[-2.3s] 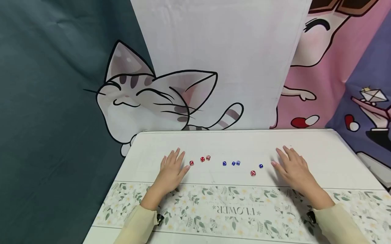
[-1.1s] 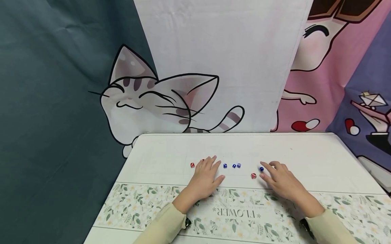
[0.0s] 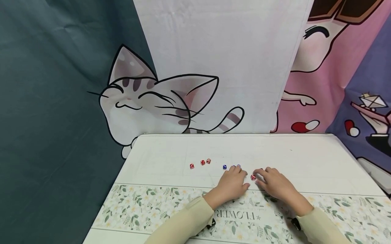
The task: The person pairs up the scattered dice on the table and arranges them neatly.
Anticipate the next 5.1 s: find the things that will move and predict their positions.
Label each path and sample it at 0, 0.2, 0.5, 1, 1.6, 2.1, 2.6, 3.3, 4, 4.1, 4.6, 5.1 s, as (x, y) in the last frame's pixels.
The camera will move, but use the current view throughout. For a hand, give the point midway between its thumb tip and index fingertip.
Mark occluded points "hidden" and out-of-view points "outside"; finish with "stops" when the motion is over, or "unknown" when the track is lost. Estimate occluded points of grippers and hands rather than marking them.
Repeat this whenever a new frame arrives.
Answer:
red die: (253, 178) (253, 178) (253, 178) (254, 177) (246, 184) (241, 191) (236, 199) (235, 209) (236, 214) stops
left hand: (248, 180) (251, 180) (252, 181) (252, 180) (245, 187) (239, 193) (235, 202) (234, 212) (233, 217) (231, 215) (211, 184) (193, 166)
right hand: (256, 179) (255, 179) (254, 178) (254, 180) (248, 186) (242, 193) (237, 201) (236, 212) (236, 217) stops

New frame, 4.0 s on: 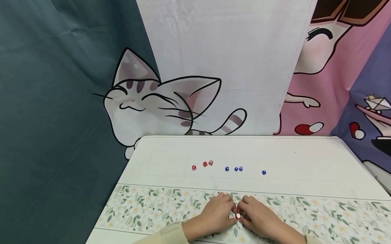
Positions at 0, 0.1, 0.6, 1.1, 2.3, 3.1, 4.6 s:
red die: (194, 167) (194, 167) (194, 167) (194, 167) (194, 168) (195, 171) (204, 184)
left hand: (235, 220) (233, 217) (214, 185) (196, 167) (193, 170) (193, 174) (202, 187)

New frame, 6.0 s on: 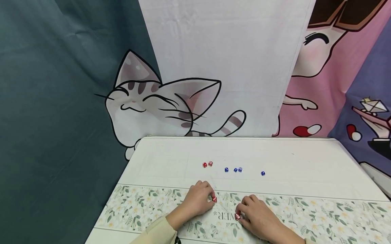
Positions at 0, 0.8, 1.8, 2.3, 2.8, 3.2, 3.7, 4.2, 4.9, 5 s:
red die: (214, 199) (222, 208) (230, 216) stops
left hand: (214, 203) (222, 212) (229, 220) (230, 221) (230, 221) (230, 221) (225, 208) (210, 176) (205, 166) (205, 166)

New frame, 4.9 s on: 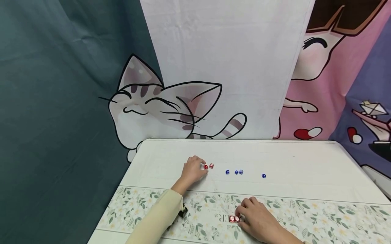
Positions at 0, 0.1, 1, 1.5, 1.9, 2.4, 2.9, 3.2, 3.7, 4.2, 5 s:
red die: (206, 167) (206, 167) (206, 167) (206, 167) (206, 169) (209, 173) (211, 177) (213, 180) (216, 187) (220, 193) (225, 200)
left hand: (206, 168) (206, 168) (205, 169) (205, 170) (206, 171) (209, 175) (210, 180) (212, 183) (216, 189) (219, 196) (226, 204)

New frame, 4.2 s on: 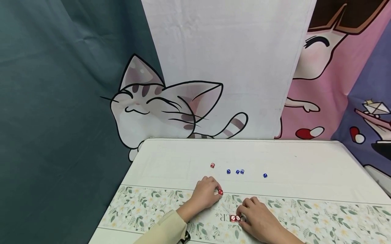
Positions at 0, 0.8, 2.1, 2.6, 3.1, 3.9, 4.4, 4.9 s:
red die: (221, 192) (226, 200) (230, 206) stops
left hand: (220, 195) (227, 203) (231, 210) stops

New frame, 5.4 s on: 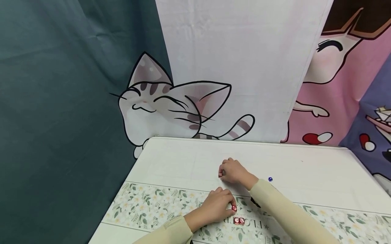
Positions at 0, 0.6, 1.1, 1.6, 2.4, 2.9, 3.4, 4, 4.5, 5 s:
red die: (221, 175) (224, 180) (228, 184) (234, 190) (243, 200) (243, 204) (242, 206) stops
left hand: (235, 213) (235, 213) (235, 213) (235, 213) (237, 212) (237, 212) (238, 211) (238, 211) (234, 205) (230, 177)
right hand: (221, 179) (224, 184) (229, 188) (234, 193) (243, 203) (243, 207) (242, 210) stops

